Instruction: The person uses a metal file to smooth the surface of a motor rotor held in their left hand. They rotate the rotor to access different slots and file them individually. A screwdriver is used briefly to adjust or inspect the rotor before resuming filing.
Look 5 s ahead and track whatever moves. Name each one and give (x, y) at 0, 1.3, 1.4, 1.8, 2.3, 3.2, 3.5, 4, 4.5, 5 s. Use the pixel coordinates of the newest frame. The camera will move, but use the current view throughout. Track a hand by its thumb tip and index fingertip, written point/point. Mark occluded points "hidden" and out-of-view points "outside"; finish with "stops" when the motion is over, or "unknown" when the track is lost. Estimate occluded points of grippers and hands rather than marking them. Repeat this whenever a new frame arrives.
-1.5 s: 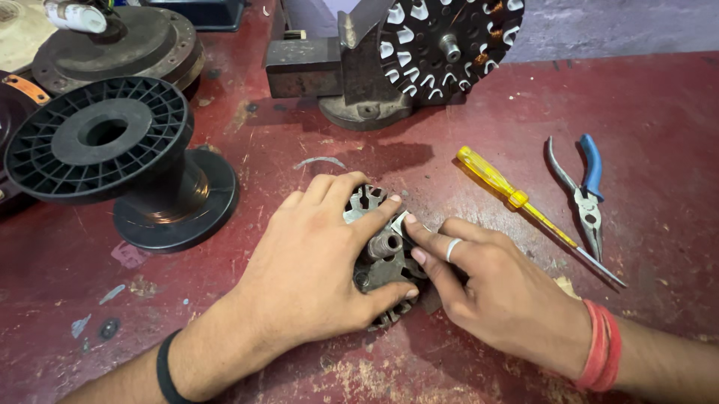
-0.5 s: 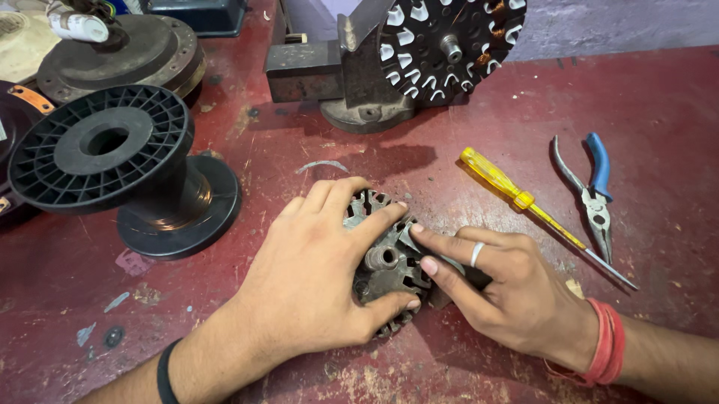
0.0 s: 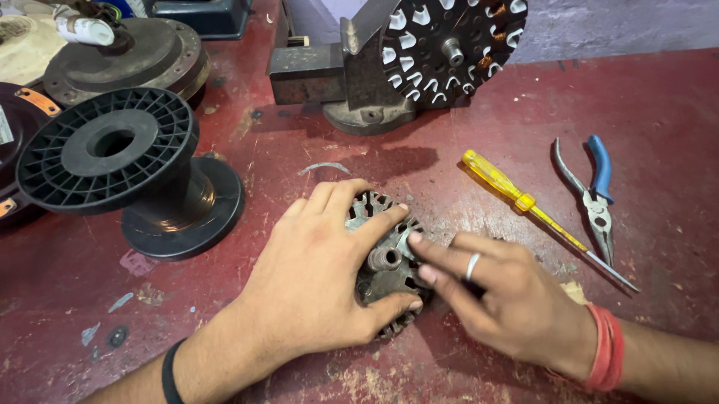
short flat steel filing blade: (443, 267) (453, 251) (439, 277) (441, 274) (447, 261) (453, 258) (448, 269) (452, 258) (449, 266) (454, 250)

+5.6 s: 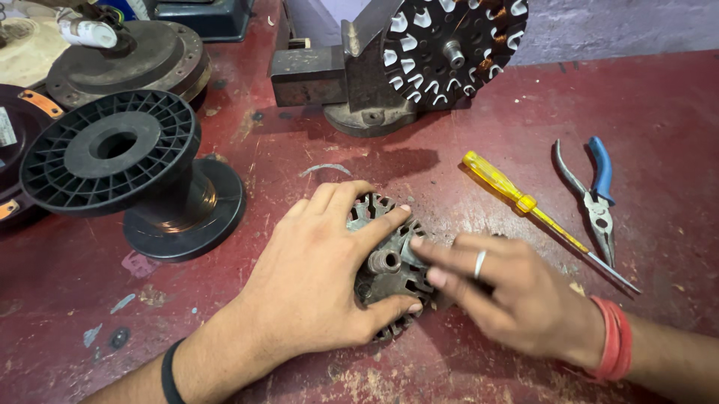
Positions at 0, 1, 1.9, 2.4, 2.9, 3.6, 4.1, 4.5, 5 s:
slotted round metal motor rotor with shaft: (380, 266) (380, 266) (380, 265) (371, 265) (353, 259) (364, 276) stops
short flat steel filing blade: (449, 269) (452, 265) (447, 274) (486, 207) (447, 218) (446, 289) (442, 287) (447, 265) (446, 263)
left hand: (410, 310)/(401, 212) (409, 308)/(402, 212) (410, 308)/(403, 211) (383, 321)/(393, 205) (365, 231)/(385, 204) (390, 216)/(407, 222) (405, 211)/(416, 218) (403, 209)/(419, 219) (404, 210)/(422, 219)
right hand: (440, 270)/(417, 235) (441, 280)/(417, 243) (433, 274)/(410, 240) (477, 204)/(470, 174) (439, 218)/(438, 196) (429, 294)/(418, 260) (422, 293)/(405, 256) (430, 278)/(414, 248) (430, 272)/(415, 242)

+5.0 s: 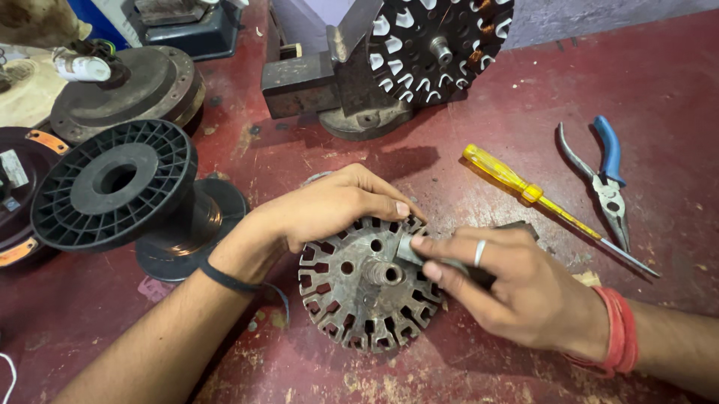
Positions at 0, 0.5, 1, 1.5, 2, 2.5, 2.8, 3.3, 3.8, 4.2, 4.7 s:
short flat steel filing blade: (447, 263) (451, 255) (446, 273) (444, 278) (449, 261) (448, 256) (444, 277) (444, 262) (445, 256) (448, 252) (449, 265)

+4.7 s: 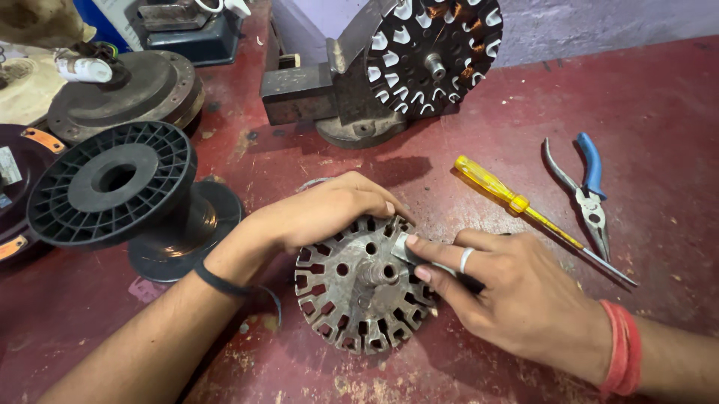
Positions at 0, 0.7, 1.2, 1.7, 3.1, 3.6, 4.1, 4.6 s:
short flat steel filing blade: (439, 267) (446, 252) (437, 260) (435, 266) (431, 262) (433, 257) (438, 265) (440, 259)
left hand: (388, 211)/(412, 221) (399, 328)/(370, 206) (398, 330)/(369, 219) stops
right hand: (424, 279)/(407, 246) (438, 263)/(417, 232) (430, 277)/(410, 238) (424, 274)/(404, 234) (422, 271)/(405, 234) (432, 271)/(414, 233) (431, 270)/(412, 227) (437, 270)/(420, 234)

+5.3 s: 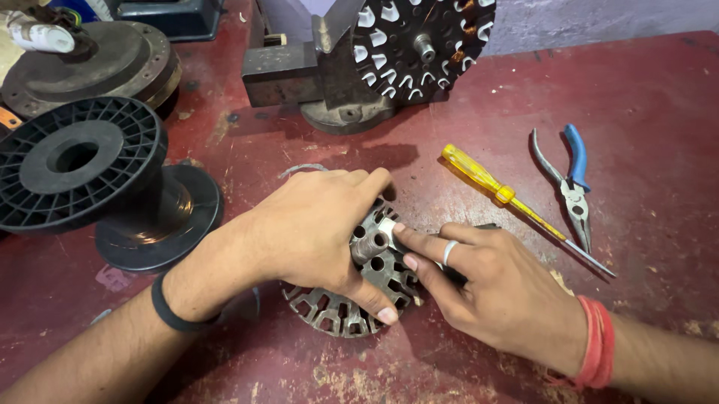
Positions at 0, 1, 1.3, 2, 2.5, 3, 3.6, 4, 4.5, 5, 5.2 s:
short flat steel filing blade: (424, 255) (417, 258) (414, 260) (413, 255) (418, 259) (423, 265) (463, 213) (458, 226) (453, 239) (444, 249) (457, 247)
left hand: (388, 322)/(372, 200) (385, 318)/(368, 209) (386, 319)/(367, 209) (384, 320)/(366, 209) (384, 320)/(366, 209) (387, 318)/(366, 206) (378, 326)/(361, 204) (376, 302)/(385, 202) (389, 301)/(399, 224) (385, 314)/(399, 217) (385, 311)/(400, 216)
right hand: (414, 273)/(399, 237) (410, 272)/(395, 235) (400, 266)/(386, 228) (412, 274)/(395, 235) (414, 273)/(398, 233) (417, 276)/(402, 233) (452, 228)/(445, 192) (450, 246)/(434, 214) (443, 255)/(418, 230) (429, 261)/(406, 239) (438, 262)/(414, 241)

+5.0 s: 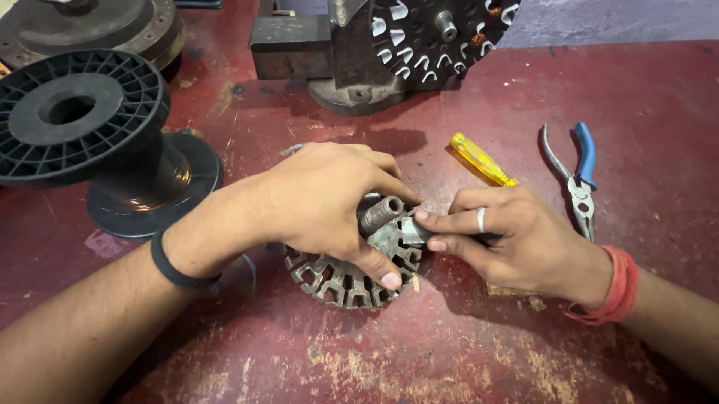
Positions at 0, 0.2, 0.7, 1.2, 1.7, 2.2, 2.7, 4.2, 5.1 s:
short flat steel filing blade: (452, 235) (465, 234) (458, 236) (453, 234) (460, 230) (458, 225) (452, 229) (462, 226) (506, 183)
right hand: (436, 247)/(414, 222) (444, 249)/(422, 225) (441, 249)/(421, 224) (437, 248)/(413, 225) (448, 243)/(426, 223) (445, 241)/(427, 219) (441, 241)/(423, 223) (444, 238)/(423, 220) (511, 173)/(497, 138)

